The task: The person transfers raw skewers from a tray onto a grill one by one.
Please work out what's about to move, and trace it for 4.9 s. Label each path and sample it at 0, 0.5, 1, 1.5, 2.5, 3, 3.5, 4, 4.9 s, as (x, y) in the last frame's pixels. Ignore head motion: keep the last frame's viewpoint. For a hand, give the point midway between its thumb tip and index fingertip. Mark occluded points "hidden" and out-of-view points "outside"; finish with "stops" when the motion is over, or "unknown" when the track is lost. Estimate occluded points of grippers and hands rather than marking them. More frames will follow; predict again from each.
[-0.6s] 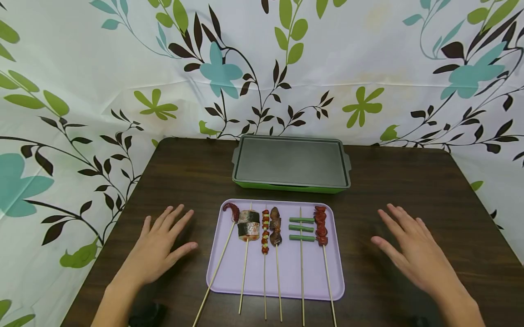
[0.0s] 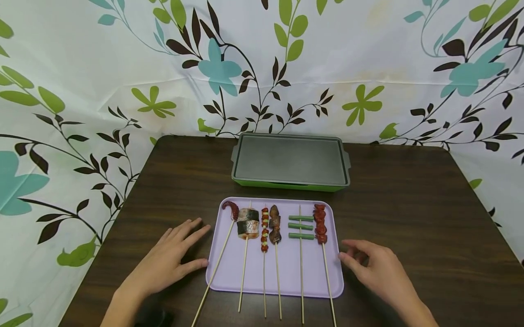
red meat skewer: (322, 236) (322, 236) (321, 236) (321, 236) (329, 233) (334, 221) (340, 205) (340, 187) (336, 175)
left hand: (204, 247) (206, 257) (206, 264) stops
right hand: (342, 254) (325, 274) (323, 277) (323, 277) (331, 275) (338, 264) (342, 244) (342, 224) (340, 204)

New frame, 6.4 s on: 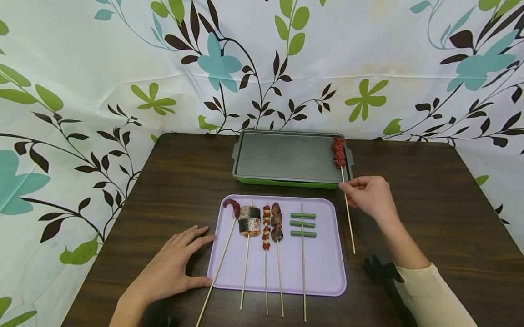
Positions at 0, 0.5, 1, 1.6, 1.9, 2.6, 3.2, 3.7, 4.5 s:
green bean skewer: (303, 233) (303, 233) (303, 233) (303, 233) (303, 233) (304, 233) (301, 233) (303, 228) (319, 192)
right hand: (344, 189) (345, 189) (350, 201) (318, 251) (304, 273) (303, 278) (309, 277) (311, 272) (324, 236)

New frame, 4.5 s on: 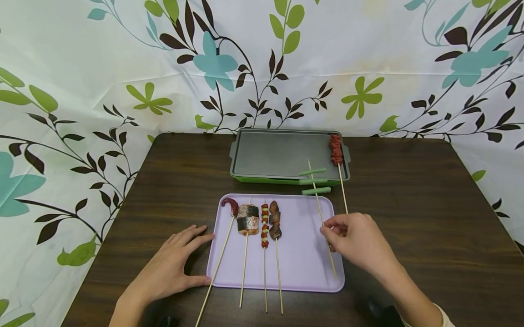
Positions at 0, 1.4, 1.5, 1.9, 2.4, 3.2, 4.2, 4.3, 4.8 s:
green bean skewer: (316, 191) (318, 161) (318, 160) (319, 158) stops
right hand: (322, 234) (321, 190) (321, 188) (322, 185) (323, 185) (323, 185) (328, 188) (328, 190) (322, 207)

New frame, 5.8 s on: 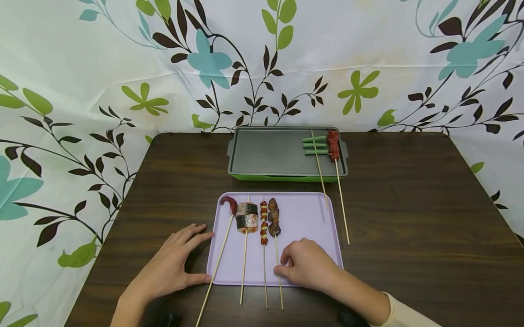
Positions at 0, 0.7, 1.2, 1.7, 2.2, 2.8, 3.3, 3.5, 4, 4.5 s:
brown meat skewer: (274, 229) (277, 229) (279, 228) (280, 229) (282, 217) (290, 181) (296, 167) (297, 161) (299, 155) (299, 156)
right hand: (277, 274) (283, 274) (288, 273) (290, 274) (291, 265) (296, 226) (298, 205) (299, 199) (300, 189) (300, 187)

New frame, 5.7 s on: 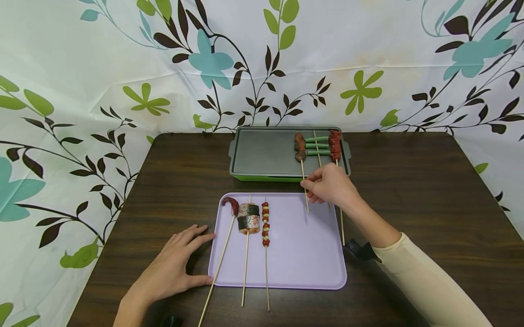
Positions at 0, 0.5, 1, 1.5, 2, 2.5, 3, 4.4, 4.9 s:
right hand: (303, 187) (303, 189) (307, 192) (302, 215) (281, 253) (271, 270) (265, 280) (280, 274) (282, 274)

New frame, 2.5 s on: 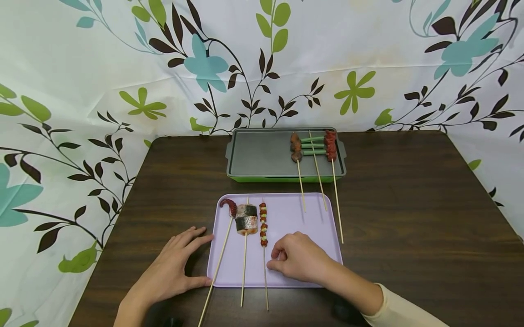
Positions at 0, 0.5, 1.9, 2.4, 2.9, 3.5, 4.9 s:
red and yellow chunk skewer: (264, 240) (264, 240) (269, 237) (270, 237) (269, 232) (278, 191) (286, 163)
right hand: (269, 269) (263, 279) (278, 273) (280, 273) (279, 269) (284, 230) (287, 187)

